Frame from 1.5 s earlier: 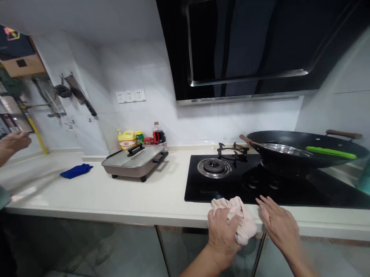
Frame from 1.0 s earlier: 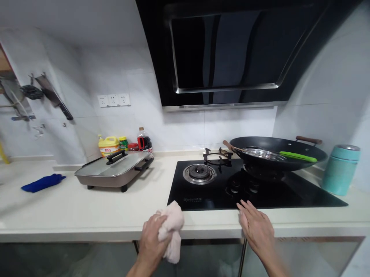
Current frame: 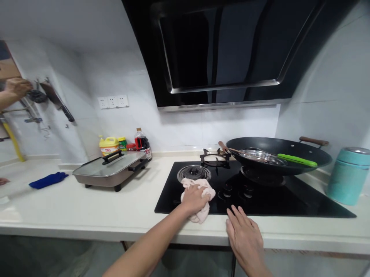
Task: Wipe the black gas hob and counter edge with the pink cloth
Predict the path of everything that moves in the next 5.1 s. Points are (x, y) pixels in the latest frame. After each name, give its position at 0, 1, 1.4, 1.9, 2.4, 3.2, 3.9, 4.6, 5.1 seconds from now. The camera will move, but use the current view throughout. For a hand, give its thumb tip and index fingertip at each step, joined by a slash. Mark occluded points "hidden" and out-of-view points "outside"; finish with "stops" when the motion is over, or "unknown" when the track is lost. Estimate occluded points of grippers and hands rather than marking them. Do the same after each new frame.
pink cloth: (199, 197) (199, 225) (158, 223) (163, 218) (206, 217) (203, 216) (312, 197) (295, 189) (263, 195)
left hand: (210, 196)/(207, 190) (195, 235)/(202, 224) (155, 222)/(157, 216) (167, 226)/(167, 220) unknown
right hand: (228, 222)/(226, 210) (241, 235)/(238, 228) (242, 238)/(237, 228) (239, 235)/(236, 228) (196, 266)/(208, 223) (205, 234)/(204, 225) (315, 186)/(326, 188) (283, 186)/(294, 182) (263, 201)/(263, 193)

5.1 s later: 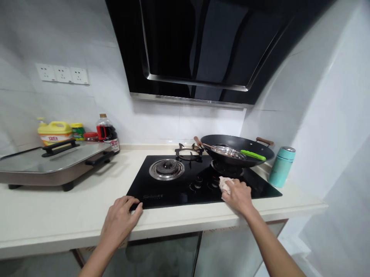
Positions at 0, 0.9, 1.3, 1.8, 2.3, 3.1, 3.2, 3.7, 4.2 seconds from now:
pink cloth: (227, 185) (234, 193) (149, 215) (241, 204) (216, 217) (211, 235) (230, 227) (243, 218) (140, 236)
right hand: (226, 191)/(227, 184) (236, 199)/(237, 191) (145, 236)/(145, 220) (248, 212)/(246, 201) (215, 230)/(218, 218) (220, 234)/(216, 233) (239, 230)/(236, 229) (248, 222)/(243, 214) (146, 228)/(143, 223)

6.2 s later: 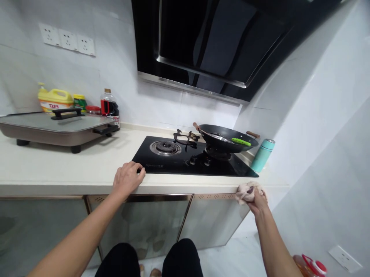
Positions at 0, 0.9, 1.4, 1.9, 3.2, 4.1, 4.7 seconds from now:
pink cloth: hidden hidden (179, 225) (172, 183) (178, 192) (102, 194) (167, 196)
left hand: (142, 169)/(142, 171) (145, 170)/(144, 171) (144, 172)/(145, 172) (153, 172)/(153, 166) (183, 203)/(189, 196) (120, 205)/(121, 186) (168, 211)/(173, 201)

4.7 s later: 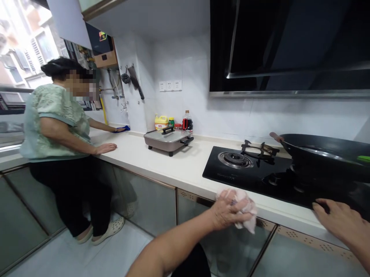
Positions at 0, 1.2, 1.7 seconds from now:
pink cloth: (239, 208) (214, 194) (229, 202)
left hand: (241, 226)/(247, 216) (222, 208)/(223, 195) (231, 216)/(238, 206)

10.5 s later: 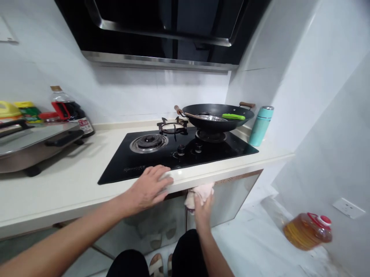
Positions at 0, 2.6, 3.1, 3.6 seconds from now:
pink cloth: (198, 195) (199, 215) (202, 208) (205, 201)
right hand: (198, 195)/(209, 190) (204, 207)/(200, 208) unknown

